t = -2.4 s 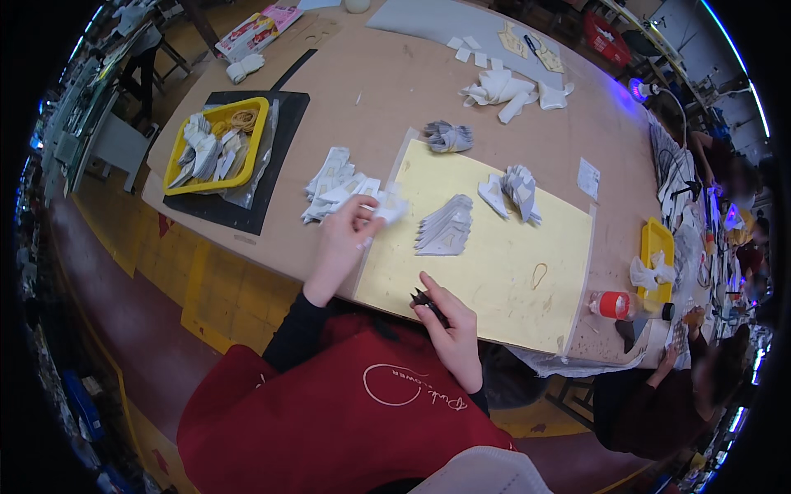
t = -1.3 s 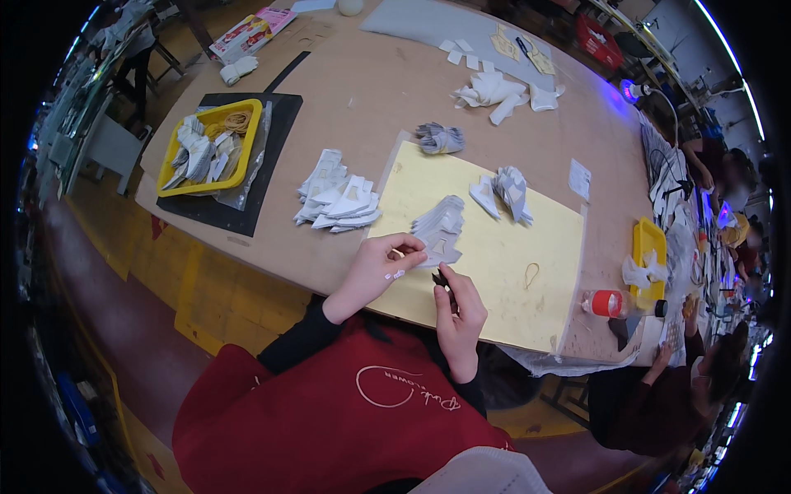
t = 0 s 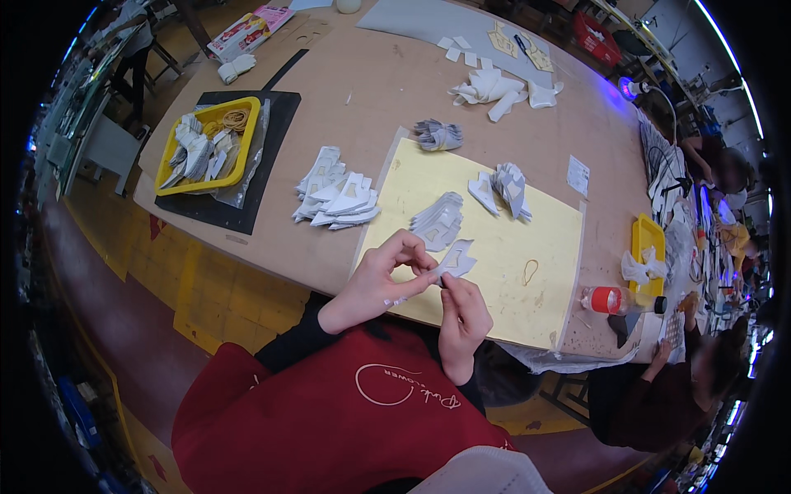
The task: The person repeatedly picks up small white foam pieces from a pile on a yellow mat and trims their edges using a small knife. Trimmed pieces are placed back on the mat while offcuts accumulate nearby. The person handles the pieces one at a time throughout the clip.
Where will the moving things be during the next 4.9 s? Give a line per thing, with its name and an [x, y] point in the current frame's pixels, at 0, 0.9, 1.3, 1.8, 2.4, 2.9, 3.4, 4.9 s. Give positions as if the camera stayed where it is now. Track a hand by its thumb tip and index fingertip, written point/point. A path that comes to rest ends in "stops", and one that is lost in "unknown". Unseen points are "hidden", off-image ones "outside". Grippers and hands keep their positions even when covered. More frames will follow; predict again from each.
small black thread snips: [442, 283] [405, 301] [478, 293] [476, 302] [441, 287] [460, 288] [448, 293] [473, 275]
white foam cutout piece: [455, 261] [438, 244] [428, 296] [445, 266] [427, 265] [423, 267] stops
left hand: [430, 282]/[420, 259] [421, 257]/[413, 242] [415, 272]/[424, 272] [433, 281]/[435, 273] [426, 279]/[437, 263] [423, 280]/[429, 272] [426, 288]/[432, 274] [425, 284]/[436, 272]
right hand: [444, 289]/[449, 270] [412, 305]/[404, 284] [451, 289]/[466, 264] [454, 286]/[460, 274] [437, 292]/[439, 267] [443, 289]/[453, 267] [433, 292]/[438, 273] [456, 288]/[461, 276]

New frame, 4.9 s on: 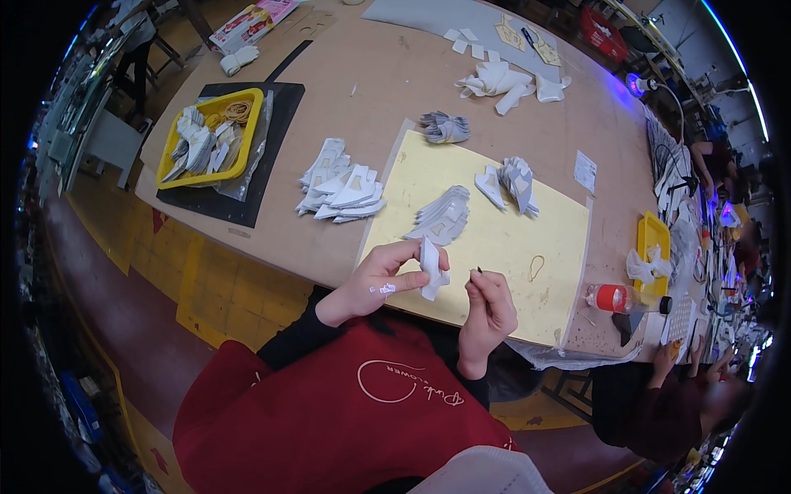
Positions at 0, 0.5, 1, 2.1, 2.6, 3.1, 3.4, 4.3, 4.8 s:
small black thread snips: [480, 272] [418, 282] [454, 283] [451, 285] [450, 284] [452, 283] [454, 287] hidden hidden
white foam cutout piece: [431, 268] [436, 255] [433, 262] [431, 271] [431, 272] [432, 272] [433, 271] [444, 222] [344, 188]
left hand: [432, 280]/[442, 268] [432, 268]/[440, 257] [430, 272]/[441, 262] [428, 281]/[444, 268] [428, 283]/[445, 272] [429, 283]/[446, 271] [430, 282]/[446, 272] [440, 239]/[448, 214] [338, 180]/[333, 173]
right hand: [462, 284]/[467, 272] [412, 300]/[409, 283] [445, 286]/[453, 263] [437, 288]/[447, 269] [437, 288]/[446, 270] [437, 287]/[448, 269] [439, 289]/[450, 269] [459, 243]/[469, 222] [469, 230]/[477, 214]

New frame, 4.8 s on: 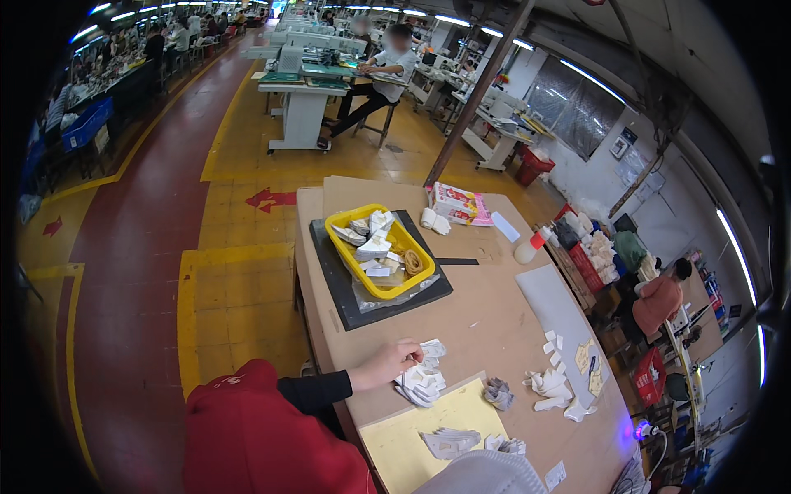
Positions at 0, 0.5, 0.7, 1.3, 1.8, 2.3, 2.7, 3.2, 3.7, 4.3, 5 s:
small black thread snips: hidden hidden hidden hidden [503, 454] [500, 456] [497, 456] [462, 462] [476, 456] [434, 465] [437, 464]
white foam cutout piece: [440, 445] [440, 445] [440, 445] [440, 445] [440, 445] [440, 445] [430, 449] [482, 436] [485, 438] [447, 444] [448, 443]
left hand: [420, 365]/[421, 358] [467, 408]/[475, 405] [331, 481]/[351, 487] [275, 465]/[283, 471] [467, 447]/[477, 438] [444, 446]/[464, 433] [416, 445]/[424, 433] [468, 436]/[471, 431] [466, 445]/[488, 433] [424, 448]/[436, 445] [429, 448]/[434, 446]
right hand: [465, 458]/[481, 453] [496, 468]/[506, 466] outside outside [501, 451]/[509, 443] [493, 459]/[504, 447] [489, 459]/[501, 447] [459, 462]/[476, 449] [467, 458]/[481, 444] [426, 466]/[445, 456] [428, 462]/[445, 454]

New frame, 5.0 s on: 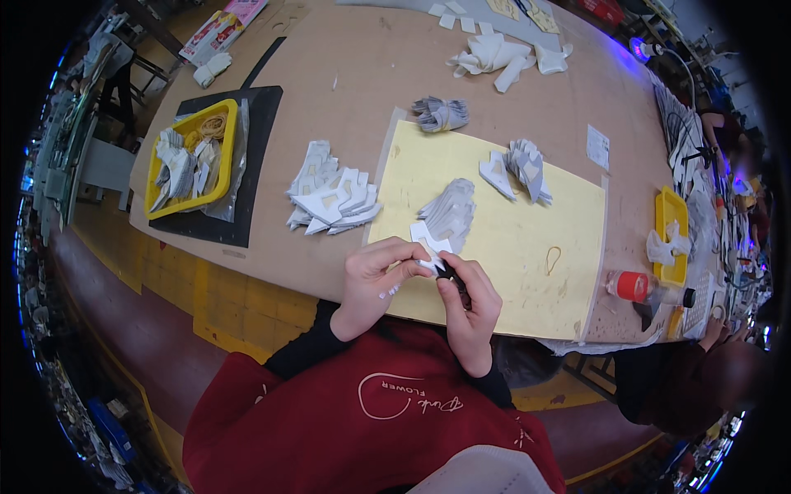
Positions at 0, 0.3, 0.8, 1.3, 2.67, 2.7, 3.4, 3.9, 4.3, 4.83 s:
small black thread snips: [449, 273] [446, 278] [461, 276] [443, 269] [499, 287] [499, 288] [454, 280] [454, 285] stops
white foam cutout piece: [429, 246] [431, 242] [433, 242] [442, 236] [457, 274] [457, 275] [428, 261] [428, 270] stops
left hand: [422, 266]/[424, 258] [421, 261]/[423, 253] [422, 267]/[424, 253] [423, 264]/[414, 216] [437, 287]/[440, 266] [439, 289]/[442, 266] [428, 274]/[435, 260] [428, 283]/[436, 268] [428, 287]/[436, 274] [428, 292]/[437, 276]
right hand: [439, 279]/[445, 253] [439, 284]/[443, 259] [439, 285]/[436, 267] [444, 276]/[438, 257] [465, 278]/[464, 282] [466, 278]/[463, 282] [449, 287]/[453, 258] [444, 291]/[450, 266] [443, 293]/[449, 268] [442, 297]/[449, 271]

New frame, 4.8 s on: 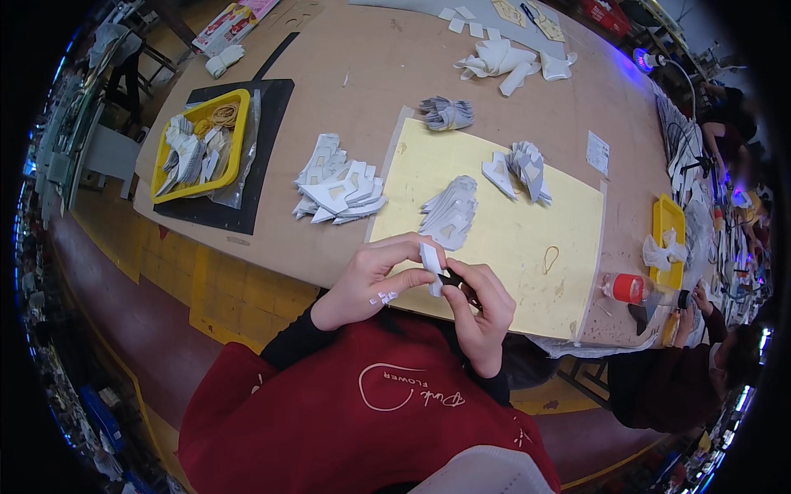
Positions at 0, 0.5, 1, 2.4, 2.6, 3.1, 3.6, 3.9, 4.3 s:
small black thread snips: [455, 280] [454, 283] [460, 276] hidden [456, 283] [475, 285] [454, 274] stops
white foam cutout piece: [431, 263] [431, 264] [430, 261] [432, 233] [368, 197] [354, 197] stops
left hand: [430, 281]/[439, 266] [430, 282]/[437, 268] [430, 277]/[438, 265] [414, 245]/[405, 237] [353, 209]/[344, 194] [433, 248]/[428, 232] [432, 270]/[430, 259] [436, 278]/[437, 260] [434, 283]/[431, 263]
right hand: [443, 287]/[451, 262] [443, 290]/[449, 262] [442, 285]/[440, 267] [423, 297]/[406, 272] [448, 288]/[445, 258] [466, 291]/[467, 264] [451, 285]/[454, 257] stops

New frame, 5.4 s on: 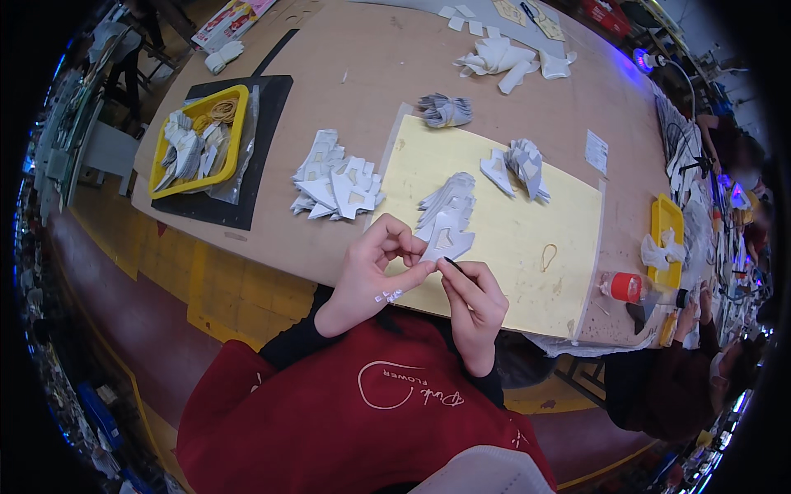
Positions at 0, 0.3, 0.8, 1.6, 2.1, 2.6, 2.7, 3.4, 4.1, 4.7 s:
small black thread snips: [455, 266] [447, 271] [457, 286] [449, 271] [452, 276] [454, 277] [455, 278] [446, 273] [459, 265] [427, 282]
white foam cutout piece: [446, 240] [447, 238] [443, 239] [445, 236] [443, 239] [441, 239] [441, 238] [443, 236] [443, 234] [358, 180]
left hand: [430, 269]/[410, 249] [432, 270]/[411, 253] [429, 263]/[411, 248] [431, 266]/[426, 238] [428, 273]/[430, 249] [430, 275]/[430, 251] [430, 274]/[429, 248] [428, 270]/[425, 243] [429, 267]/[423, 236] [353, 207]/[348, 189]
right hand: [442, 279]/[442, 258] [446, 277]/[443, 259] [457, 280]/[447, 262] [445, 280]/[449, 253] [442, 282]/[448, 257] [441, 282]/[448, 258] [443, 283]/[448, 258] [442, 281]/[444, 258] [450, 282]/[449, 265] [427, 290]/[420, 262]

